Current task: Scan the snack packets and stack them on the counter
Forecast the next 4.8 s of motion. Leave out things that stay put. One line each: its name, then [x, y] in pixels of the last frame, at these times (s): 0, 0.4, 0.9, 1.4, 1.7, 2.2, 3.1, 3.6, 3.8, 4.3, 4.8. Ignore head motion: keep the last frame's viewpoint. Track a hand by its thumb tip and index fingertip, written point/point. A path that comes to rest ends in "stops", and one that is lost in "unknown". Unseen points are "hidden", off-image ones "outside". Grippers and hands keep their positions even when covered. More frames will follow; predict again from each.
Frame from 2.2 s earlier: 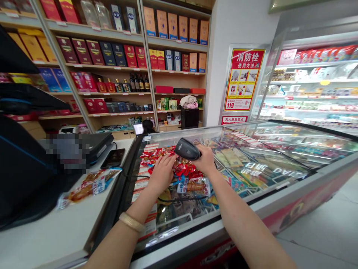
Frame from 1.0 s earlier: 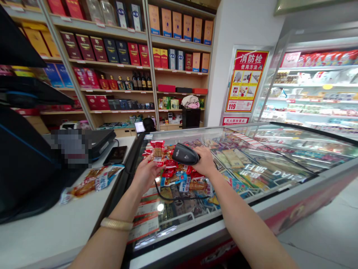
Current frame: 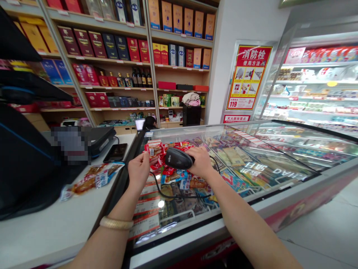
black handheld barcode scanner: [179, 158] [179, 158] [184, 154] [192, 146] [192, 146] [190, 147] [189, 147] [188, 149] [188, 149] [188, 149] [179, 162]
red snack packet: [155, 150] [154, 150] [94, 157] [87, 169] stops
red snack packet: hidden hidden hidden hidden hidden hidden hidden hidden hidden [152, 148] [137, 162]
left hand: [150, 153]/[153, 159] [148, 153]/[152, 156] [88, 160]/[90, 155] [151, 156]/[150, 151] [168, 166]/[172, 163] [161, 162]/[165, 157] [160, 159]/[164, 155] [164, 166]/[171, 157] [166, 162]/[171, 158] [146, 150]/[145, 153] [136, 155]/[131, 158]
right hand: [184, 164]/[182, 158] [184, 164]/[182, 158] [187, 159]/[187, 155] [193, 154]/[194, 149] [193, 153]/[194, 149] [192, 153]/[193, 149] [191, 154]/[192, 150] [187, 155]/[191, 152] [189, 155]/[191, 151] [190, 155]/[191, 151] [184, 166]/[182, 162]

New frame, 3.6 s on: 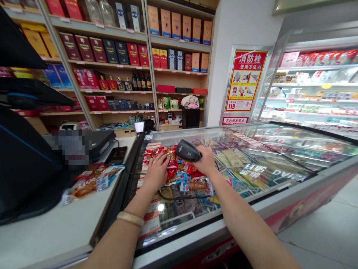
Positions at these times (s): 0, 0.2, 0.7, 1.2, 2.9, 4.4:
black handheld barcode scanner: [188, 152] [188, 152] [188, 152] [179, 164] [193, 147] [189, 150]
red snack packet: hidden hidden [153, 151] [138, 165] [80, 177] [80, 177]
left hand: [165, 169]/[171, 159] [166, 164]/[171, 160] [146, 153]/[145, 155] [137, 158]/[132, 161] [140, 155]/[139, 150] [149, 158]/[141, 158]
right hand: [187, 158]/[191, 154] [189, 158]/[191, 154] [189, 157]/[191, 154] [184, 168]/[182, 164] [195, 154]/[196, 150] [191, 157]/[192, 153]

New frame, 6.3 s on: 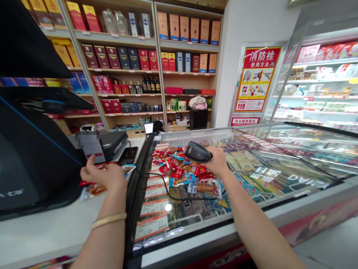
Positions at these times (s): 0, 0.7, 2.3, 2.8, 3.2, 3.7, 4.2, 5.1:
black handheld barcode scanner: [198, 152] [205, 145] [185, 167] [189, 161] [198, 152] [200, 149] [198, 150] [193, 156]
large blue snack packet: hidden hidden [156, 169] [137, 157] [127, 167] [108, 185] stops
red snack packet: hidden hidden hidden hidden hidden hidden [172, 163] [143, 160]
right hand: [199, 159]/[200, 155] [206, 152]/[208, 150] [190, 172]/[189, 167] [192, 168]/[190, 161] [197, 159]/[200, 156] [200, 156]/[202, 153] [201, 158]/[201, 153] [194, 163]/[195, 157]

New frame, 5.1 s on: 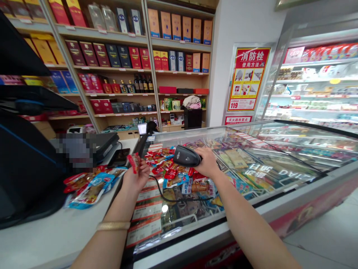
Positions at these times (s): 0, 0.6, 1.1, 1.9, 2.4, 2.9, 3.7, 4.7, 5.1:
black handheld barcode scanner: [187, 156] [177, 169] [177, 168] [188, 155] [196, 148] [193, 149] [190, 152] [181, 161] [180, 162]
red snack packet: [135, 162] [145, 163] [146, 163] [80, 164] hidden hidden hidden hidden hidden
left hand: [143, 160]/[140, 160] [155, 169]/[149, 165] [155, 169]/[150, 166] [90, 170]/[90, 161] [128, 156]/[129, 153] [158, 164]/[156, 162] [150, 164]/[148, 159] [155, 159]/[152, 161] [142, 155]/[140, 158]
right hand: [188, 163]/[189, 157] [182, 173]/[178, 167] [183, 173]/[180, 168] [188, 161]/[192, 158] [196, 155]/[198, 153] [194, 156]/[196, 152] [191, 158]/[194, 155] [185, 167]/[183, 161] [185, 168]/[182, 162]

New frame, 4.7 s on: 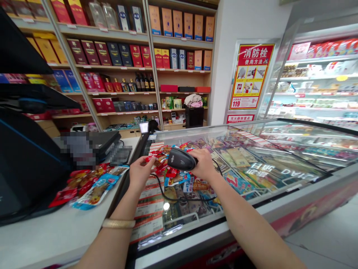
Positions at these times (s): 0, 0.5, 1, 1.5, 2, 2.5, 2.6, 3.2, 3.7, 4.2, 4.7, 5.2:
black handheld barcode scanner: [182, 160] [181, 161] [178, 162] [179, 160] [182, 159] [188, 152] [188, 152] [186, 154] [185, 155] [177, 164] [177, 163] [179, 162]
red snack packet: [151, 158] [146, 157] [151, 154] [152, 154] [100, 156] hidden hidden hidden hidden hidden hidden hidden
small blue snack packet: hidden hidden hidden hidden hidden hidden hidden [159, 160] [146, 157] [149, 151] [152, 151] [146, 151]
left hand: [156, 158]/[153, 159] [144, 154]/[141, 156] [147, 153]/[147, 155] [150, 153]/[148, 155] [110, 154]/[109, 151] unknown
right hand: [186, 166]/[185, 160] [186, 166]/[184, 161] [183, 167]/[181, 161] [184, 166]/[183, 161] [183, 166]/[184, 160] [187, 160]/[192, 156] [187, 160]/[192, 156] [190, 161]/[190, 157] [189, 162]/[188, 157] [182, 170]/[180, 165] stops

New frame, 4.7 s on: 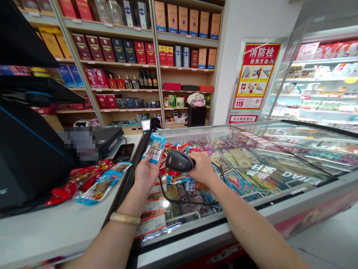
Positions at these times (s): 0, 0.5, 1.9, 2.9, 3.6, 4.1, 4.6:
black handheld barcode scanner: [180, 161] [182, 160] [189, 152] [187, 155] [183, 162] [186, 159] [187, 157]
red snack packet: hidden hidden [161, 165] [157, 156] [160, 156] [130, 148] hidden
left hand: [153, 156]/[150, 146] [145, 155]/[142, 145] [165, 171]/[160, 164] [152, 154]/[153, 156] [155, 154]/[156, 157] [125, 152]/[127, 152] unknown
right hand: [186, 168]/[183, 162] [186, 166]/[185, 161] [192, 160]/[193, 156] [190, 162]/[190, 156] [191, 166]/[187, 161] [191, 164]/[188, 159] [190, 163]/[189, 157]

